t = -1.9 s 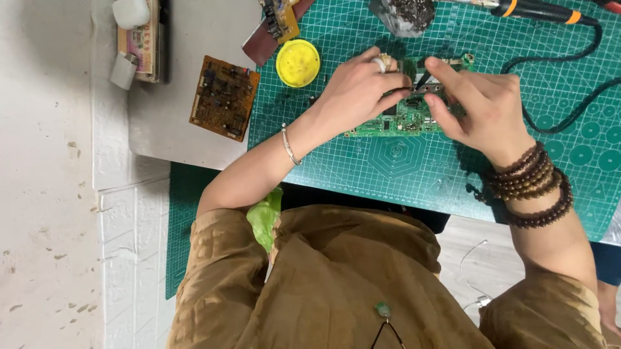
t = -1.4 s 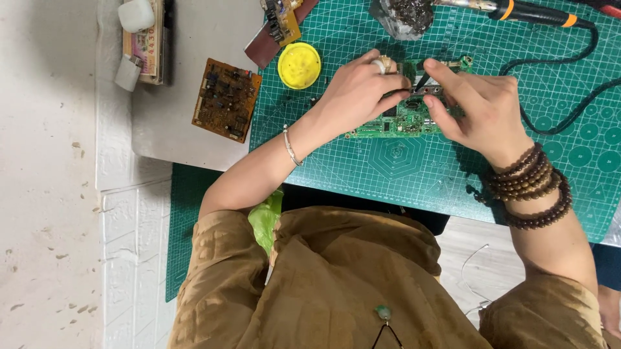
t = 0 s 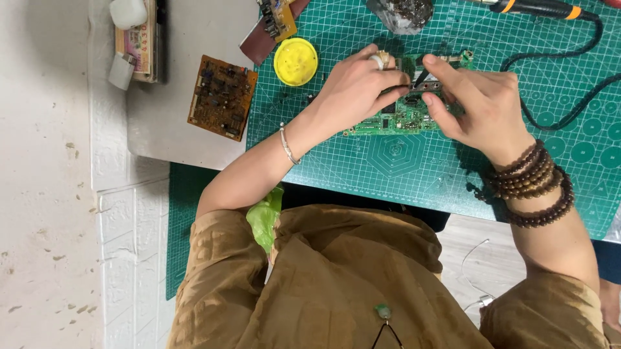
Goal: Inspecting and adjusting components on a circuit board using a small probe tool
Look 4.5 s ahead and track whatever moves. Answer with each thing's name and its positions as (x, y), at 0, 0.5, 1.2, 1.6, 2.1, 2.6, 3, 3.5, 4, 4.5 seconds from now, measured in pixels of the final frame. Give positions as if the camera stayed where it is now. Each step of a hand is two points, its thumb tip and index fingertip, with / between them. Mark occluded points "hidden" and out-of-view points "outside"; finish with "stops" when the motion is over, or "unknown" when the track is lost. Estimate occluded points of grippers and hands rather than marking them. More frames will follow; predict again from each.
black tweezers: (422, 77) (421, 77) (423, 78) (427, 77) (429, 78) (430, 76) (440, 70) (447, 66) (454, 64) (453, 64)
right hand: (428, 92)/(430, 60) (426, 91)/(427, 59) (427, 90)/(432, 55) (424, 91)/(435, 48) (428, 79)/(422, 77) (436, 71)/(430, 90) (445, 67)/(442, 83) (454, 60)/(443, 66) stops

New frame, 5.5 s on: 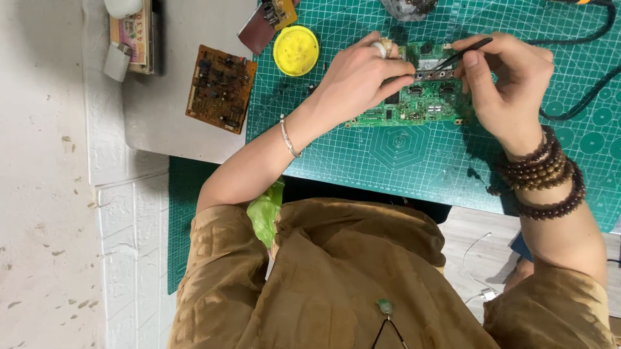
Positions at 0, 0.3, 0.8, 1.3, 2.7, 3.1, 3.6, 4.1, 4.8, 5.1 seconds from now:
black tweezers: (464, 52) (463, 51) (464, 53) (469, 47) (472, 49) (474, 48) (472, 49) (472, 50) (468, 51) (456, 62)
right hand: (467, 48)/(461, 58) (468, 47)/(464, 59) (467, 46)/(456, 55) (468, 42)/(469, 56) (470, 42)/(467, 52) (473, 42)/(470, 52) (469, 44)/(465, 52) (471, 45)/(466, 54) (466, 46)/(465, 52) (454, 61)/(451, 63)

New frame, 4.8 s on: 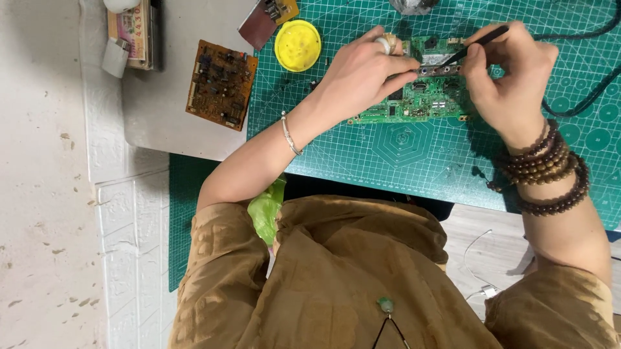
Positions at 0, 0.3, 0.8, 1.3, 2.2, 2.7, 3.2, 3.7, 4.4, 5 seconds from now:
black tweezers: (475, 46) (462, 57) (452, 61) (444, 61) (444, 61) (463, 57) (470, 52) (468, 66) (443, 80) (442, 80)
right hand: (473, 41)/(471, 46) (459, 56)/(457, 58) (452, 62)/(449, 62) (439, 62)/(443, 56) (433, 69)/(442, 59) (454, 58)/(460, 65) (459, 47)/(463, 50) (457, 61)/(459, 64) (427, 85)/(429, 78) (429, 82)/(431, 77)

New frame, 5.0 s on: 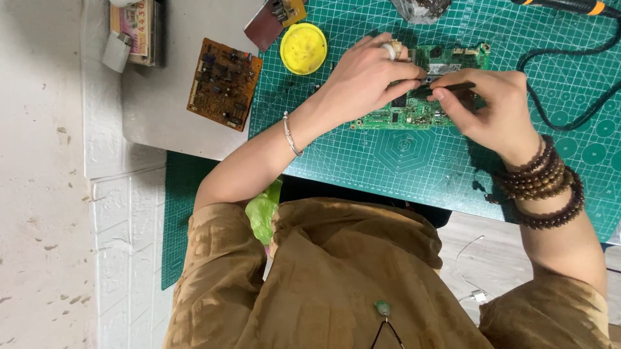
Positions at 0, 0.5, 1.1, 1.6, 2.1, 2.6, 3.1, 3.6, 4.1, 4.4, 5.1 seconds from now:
black tweezers: (447, 89) (454, 87) (470, 72) (449, 75) (436, 77) (475, 64) stops
right hand: (435, 91)/(436, 85) (436, 89)/(437, 87) (469, 66)/(466, 70) (442, 78)/(439, 74) (428, 85)/(427, 79) (466, 62)/(458, 69) stops

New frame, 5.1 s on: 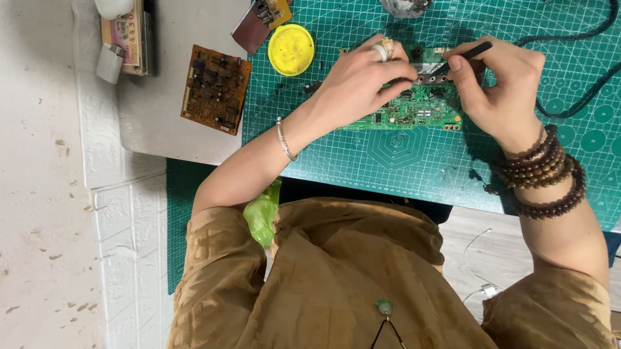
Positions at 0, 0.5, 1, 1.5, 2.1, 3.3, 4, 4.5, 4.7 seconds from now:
black tweezers: (463, 57) (461, 60) (448, 66) (438, 71) (468, 56) (479, 55) (463, 69) stops
right hand: (453, 53)/(448, 61) (449, 57)/(443, 60) (439, 66)/(437, 70) (427, 75)/(430, 74) (459, 54)/(451, 63) (462, 55)/(463, 71) (451, 64)/(456, 76) (456, 61)/(455, 68) (453, 63)/(450, 57)

